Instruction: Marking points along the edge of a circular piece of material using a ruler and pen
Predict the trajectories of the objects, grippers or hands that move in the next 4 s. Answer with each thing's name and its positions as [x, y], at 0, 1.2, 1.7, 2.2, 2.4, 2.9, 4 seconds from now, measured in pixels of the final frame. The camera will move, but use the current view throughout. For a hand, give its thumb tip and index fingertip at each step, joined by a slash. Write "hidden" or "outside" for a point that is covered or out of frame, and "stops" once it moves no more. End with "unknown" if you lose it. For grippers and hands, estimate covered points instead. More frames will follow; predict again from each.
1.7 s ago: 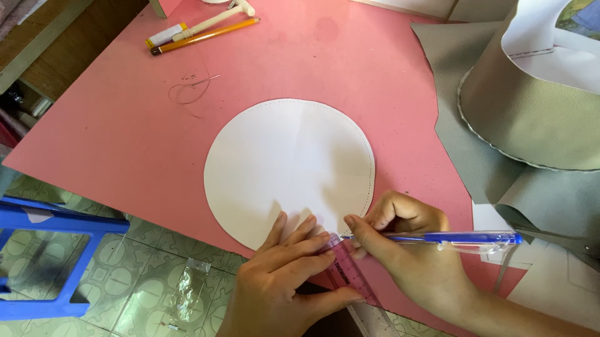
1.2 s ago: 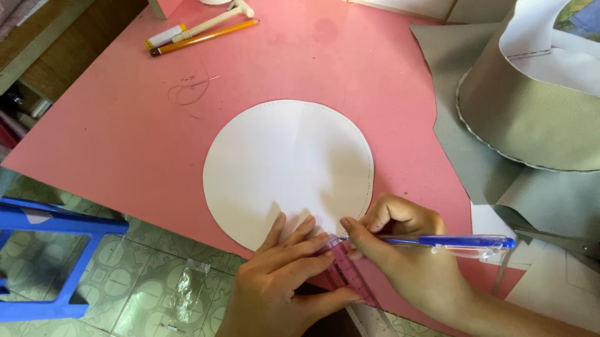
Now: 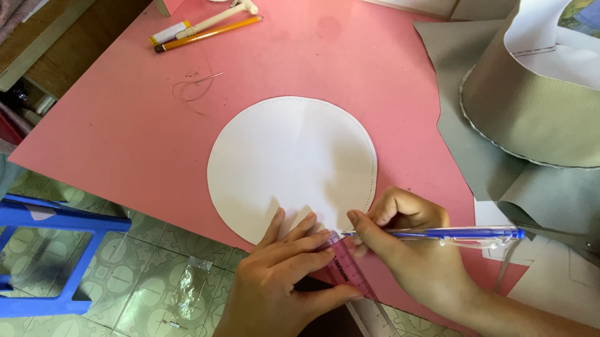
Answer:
blue ballpoint pen: [434, 233] [463, 229] [468, 223] [461, 220] [459, 220] [460, 225] [467, 222]
pink transparent ruler: [361, 284] [367, 284] [398, 286] stops
white circular piece of material: [292, 174] [293, 175] [308, 179] stops
left hand: [364, 297]/[334, 257] [371, 292]/[341, 257] [398, 289]/[365, 254] [396, 287]/[362, 258] [395, 290]/[361, 259] stops
right hand: [352, 215]/[379, 235] [382, 195]/[421, 219] [382, 204]/[413, 225] [377, 204]/[404, 226] [377, 204]/[402, 224] [377, 207]/[403, 230] [384, 200]/[417, 223]

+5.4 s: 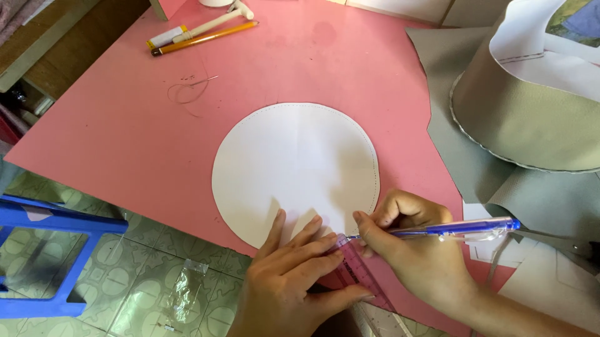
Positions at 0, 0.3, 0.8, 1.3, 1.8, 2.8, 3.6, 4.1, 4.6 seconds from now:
pink transparent ruler: [371, 285] [371, 284] [366, 282] [365, 282] [364, 283] [362, 284] [360, 286] stops
left hand: [374, 290]/[342, 259] [374, 289]/[340, 260] [370, 290]/[337, 259] [369, 291]/[336, 260] [369, 292]/[335, 259] [367, 292]/[335, 257] [365, 295]/[334, 260] [361, 298]/[332, 262] [359, 296]/[331, 262]

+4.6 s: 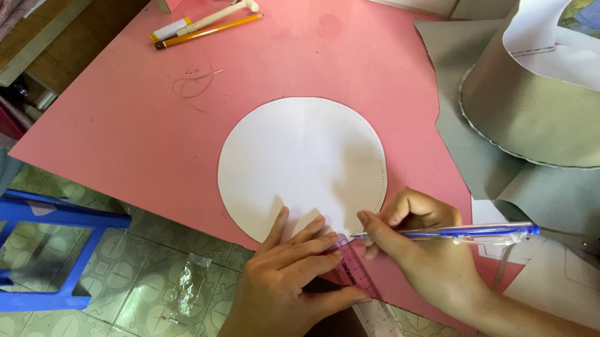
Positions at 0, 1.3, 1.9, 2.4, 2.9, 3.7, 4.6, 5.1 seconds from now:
blue ballpoint pen: [445, 232] [440, 235] [438, 234] [442, 232] [443, 233] [435, 236] [470, 235] [484, 238]
pink transparent ruler: [367, 285] [366, 288] [366, 291] [367, 291] [363, 292] [362, 292] [363, 291] [340, 272]
left hand: [369, 293]/[340, 259] [369, 296]/[342, 258] [366, 296]/[340, 261] [367, 298]/[340, 261] [364, 301]/[338, 261] [363, 299]/[341, 260] [364, 300]/[341, 261] [328, 288]/[322, 220]
right hand: [362, 215]/[390, 235] [360, 218]/[384, 241] [358, 220]/[381, 239] [360, 215]/[385, 236] [361, 217]/[387, 239] [354, 222]/[379, 241] [385, 202]/[411, 228] [410, 195]/[395, 215]

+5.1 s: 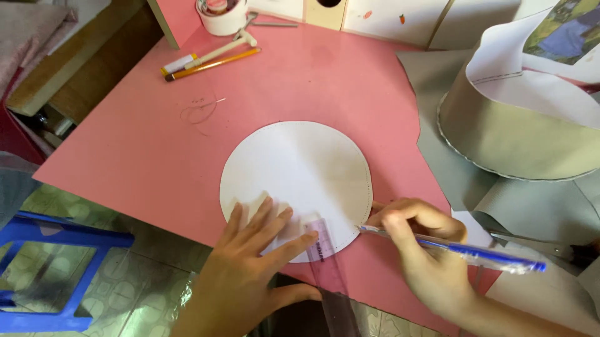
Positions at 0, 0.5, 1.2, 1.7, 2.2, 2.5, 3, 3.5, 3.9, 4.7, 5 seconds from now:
blue ballpoint pen: [450, 247] [394, 231] [401, 227] [402, 228] [457, 214] [441, 221] [438, 220] [438, 220] [439, 219] [436, 221] [433, 223]
pink transparent ruler: [331, 281] [327, 277] [362, 281] [394, 301] [393, 293] [389, 283] [387, 278] stops
white circular piece of material: [296, 191] [307, 181] [309, 186] [311, 189] [314, 186] stops
left hand: [321, 296]/[314, 234] [338, 286]/[314, 232] [358, 272]/[326, 198] [403, 314]/[358, 238] [411, 319]/[363, 245] [411, 320]/[359, 240] [411, 321]/[357, 242] [409, 327]/[357, 245] [409, 325]/[358, 244] [411, 322]/[359, 243] [410, 314]/[358, 241]
right hand: [388, 211]/[377, 229] [353, 242]/[349, 196] [375, 232]/[352, 202] [375, 236]/[354, 204] [385, 192]/[411, 211] [367, 207]/[392, 216] [369, 202]/[394, 223] [371, 202]/[393, 223] [372, 204]/[396, 225] [369, 207]/[392, 228] [368, 208]/[388, 231]

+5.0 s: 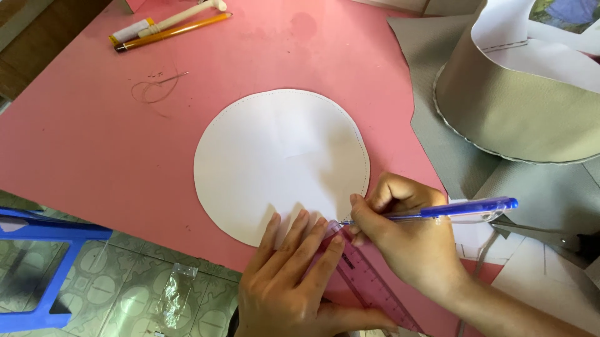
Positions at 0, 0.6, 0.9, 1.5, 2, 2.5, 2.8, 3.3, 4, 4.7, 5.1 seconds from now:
pink transparent ruler: [373, 279] [374, 281] [373, 284] [373, 284] [365, 284] [362, 285] [363, 285] [363, 286] [359, 287] [352, 286] [352, 286]
left hand: [402, 324]/[339, 238] [401, 325]/[340, 241] [400, 325]/[339, 240] [399, 326]/[340, 240] [391, 334]/[335, 242] [386, 336]/[335, 242] [387, 336]/[335, 242] [389, 332]/[336, 242] [386, 333]/[334, 242] [376, 336]/[328, 245] outside/[327, 246]
right hand: [352, 197]/[376, 224] [352, 197]/[377, 223] [351, 198]/[376, 223] [351, 197]/[373, 224] [360, 189]/[386, 214] [360, 190]/[383, 215] [355, 196]/[382, 221] [347, 202]/[373, 228] [354, 194]/[382, 219] [345, 203]/[370, 227] [346, 202]/[370, 226]

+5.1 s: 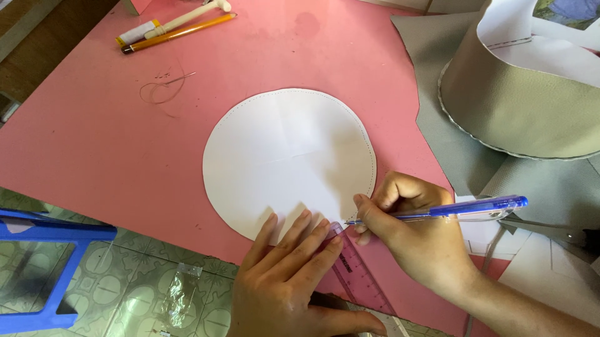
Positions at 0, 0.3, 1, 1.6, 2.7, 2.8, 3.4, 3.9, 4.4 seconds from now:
blue ballpoint pen: [436, 212] [435, 214] [433, 217] [438, 211] [429, 217] [429, 218] [452, 215] [433, 216] [429, 221]
right hand: [356, 197]/[380, 221] [354, 200]/[381, 225] [353, 203]/[377, 226] [357, 196]/[388, 221] [349, 205]/[374, 227] [348, 205]/[370, 228] [364, 197]/[403, 221] [352, 202]/[382, 224] [348, 206]/[376, 229]

